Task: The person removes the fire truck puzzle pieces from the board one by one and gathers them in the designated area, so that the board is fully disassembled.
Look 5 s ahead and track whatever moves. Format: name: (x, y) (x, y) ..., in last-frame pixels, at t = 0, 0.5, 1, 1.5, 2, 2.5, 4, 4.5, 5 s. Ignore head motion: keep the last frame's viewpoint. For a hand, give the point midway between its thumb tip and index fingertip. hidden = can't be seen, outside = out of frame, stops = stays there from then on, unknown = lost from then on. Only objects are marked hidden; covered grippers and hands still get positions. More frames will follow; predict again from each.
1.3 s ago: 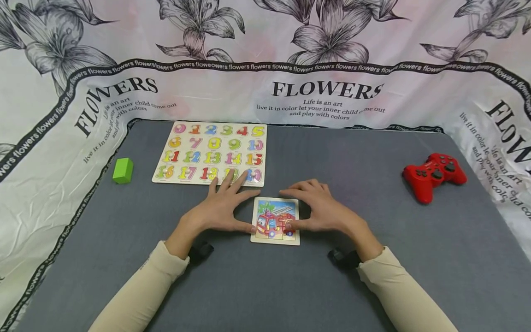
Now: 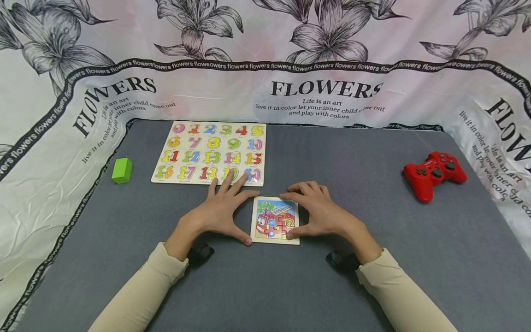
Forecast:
right hand: (287, 216) (287, 216) (288, 216) (289, 217) (293, 221) (300, 220) (276, 205) stops

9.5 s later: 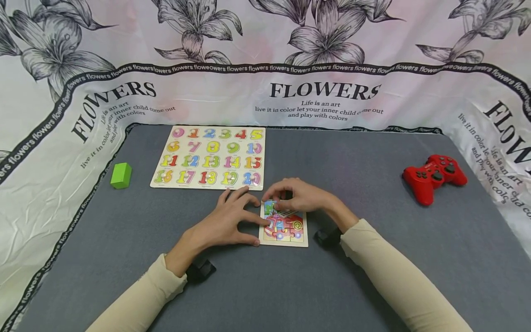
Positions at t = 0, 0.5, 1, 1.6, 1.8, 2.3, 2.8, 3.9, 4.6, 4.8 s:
green and blue corner puzzle piece: (270, 206) (272, 202) (287, 183) (297, 160) (296, 160) (297, 160) (297, 152) stops
right hand: (273, 203) (275, 198) (291, 179) (300, 157) (299, 157) (301, 160) (300, 152) (301, 147) (310, 156) (306, 170)

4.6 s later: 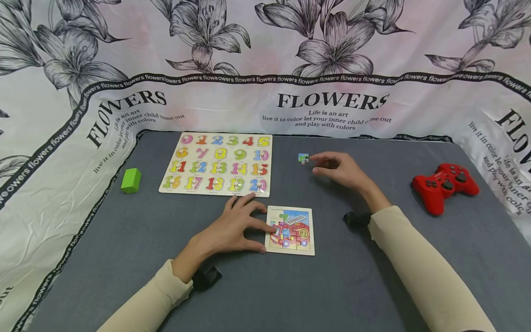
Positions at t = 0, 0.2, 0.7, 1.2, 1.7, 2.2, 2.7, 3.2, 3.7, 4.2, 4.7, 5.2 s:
right hand: (316, 165) (312, 180) (298, 208) (291, 218) (291, 217) stops

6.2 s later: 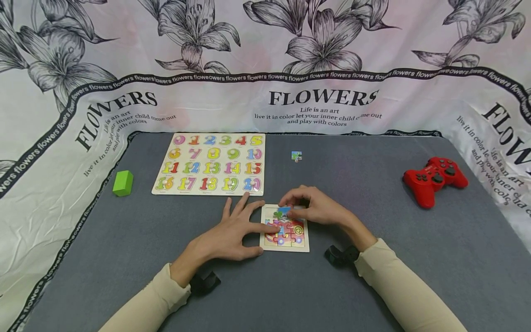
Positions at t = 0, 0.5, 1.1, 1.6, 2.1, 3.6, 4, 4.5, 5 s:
blue edge puzzle piece with green tab: (283, 212) (285, 206) (307, 178) (320, 162) (316, 157) stops
right hand: (288, 210) (291, 203) (311, 174) (325, 158) (321, 154) (322, 156) (323, 156) (322, 154) (323, 151)

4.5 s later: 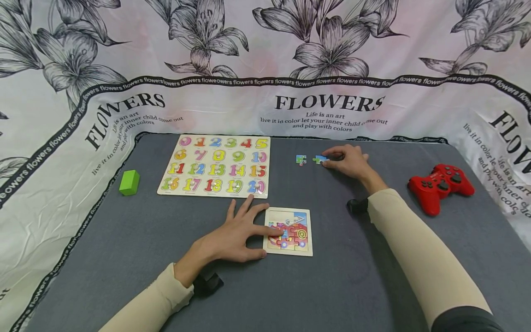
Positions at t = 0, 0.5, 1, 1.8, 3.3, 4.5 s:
right hand: (327, 158) (328, 156) (327, 160) (301, 212) (300, 226) (301, 221)

